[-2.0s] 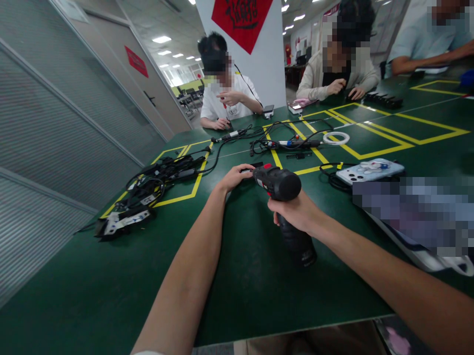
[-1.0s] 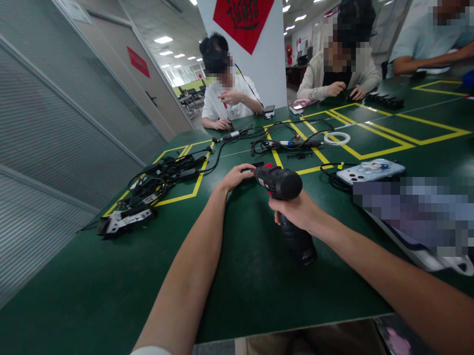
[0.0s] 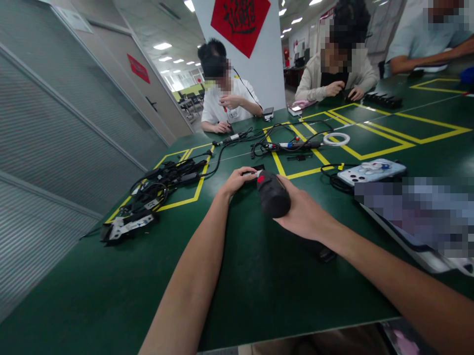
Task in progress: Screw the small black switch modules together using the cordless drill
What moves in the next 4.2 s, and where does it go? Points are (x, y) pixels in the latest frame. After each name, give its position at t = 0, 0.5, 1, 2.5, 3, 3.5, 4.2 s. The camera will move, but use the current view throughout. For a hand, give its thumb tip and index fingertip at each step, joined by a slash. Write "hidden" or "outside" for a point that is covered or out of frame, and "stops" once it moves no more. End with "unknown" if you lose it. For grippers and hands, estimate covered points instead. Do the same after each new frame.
black cordless drill: (285, 210) (277, 223) (276, 228) (282, 200) (293, 199) (293, 204) (294, 200)
right hand: (272, 214)/(269, 185) (277, 238)/(272, 197) (269, 240)/(272, 200) (268, 202)/(272, 167) (276, 199)/(276, 198) (271, 204)/(271, 204) (274, 202)/(275, 200)

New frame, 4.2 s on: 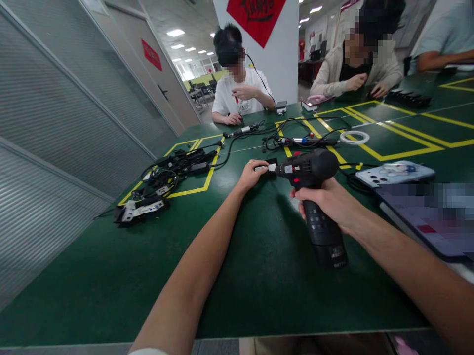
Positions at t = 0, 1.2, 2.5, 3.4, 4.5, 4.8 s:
black cordless drill: (315, 195) (316, 194) (314, 206) stops
right hand: (294, 196)/(293, 194) (295, 194)/(294, 191) (290, 206)/(293, 206) (291, 208)/(293, 212) stops

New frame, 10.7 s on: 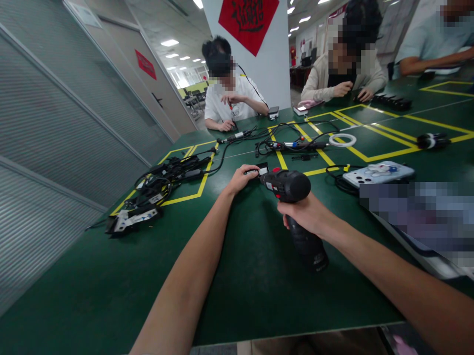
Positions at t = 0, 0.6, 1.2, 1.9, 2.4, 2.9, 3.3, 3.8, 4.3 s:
black cordless drill: (298, 209) (298, 210) (297, 210) (297, 210) (297, 211) (296, 210) (297, 211) (296, 211) (280, 234)
right hand: (279, 211)/(281, 213) (278, 211)/(278, 209) (278, 211)/(280, 211) (277, 210)/(279, 210) (278, 211)/(280, 212) (276, 210)/(277, 212) (277, 210)/(279, 214) (274, 210)/(275, 207) (280, 246)/(273, 202)

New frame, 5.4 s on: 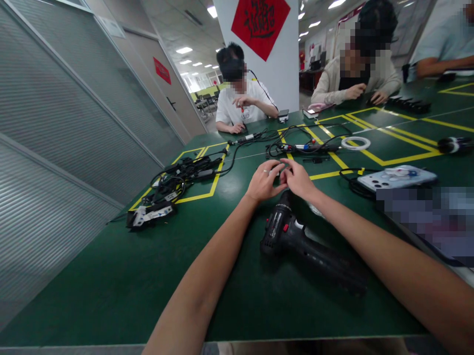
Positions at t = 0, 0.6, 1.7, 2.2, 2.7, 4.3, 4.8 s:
black switch module: (278, 172) (275, 169) (208, 193) (168, 224) (96, 280) stops
silver metal plate: hidden (280, 174) (289, 162) (281, 172) (269, 178) hidden hidden
left hand: (284, 183)/(284, 167) (274, 178)/(277, 170) (211, 199)/(202, 188) unknown
right hand: (288, 171)/(280, 160) (295, 174)/(290, 164) (292, 170)/(293, 165) (286, 177)/(285, 173) (276, 182)/(275, 177) (280, 186)/(274, 184) (279, 187)/(273, 184)

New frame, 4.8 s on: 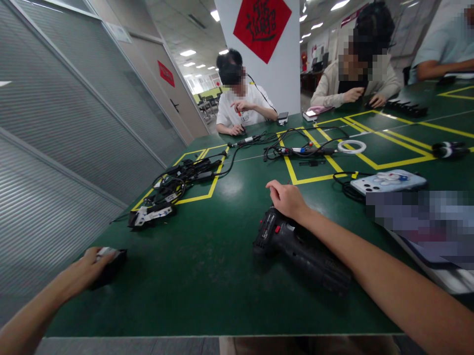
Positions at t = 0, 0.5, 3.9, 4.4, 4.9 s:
black switch module: (108, 270) hidden hidden hidden (131, 261)
silver metal plate: hidden (86, 269) hidden hidden (142, 251)
right hand: (273, 190)/(267, 187) (264, 194)/(258, 177) (263, 201)/(255, 200) stops

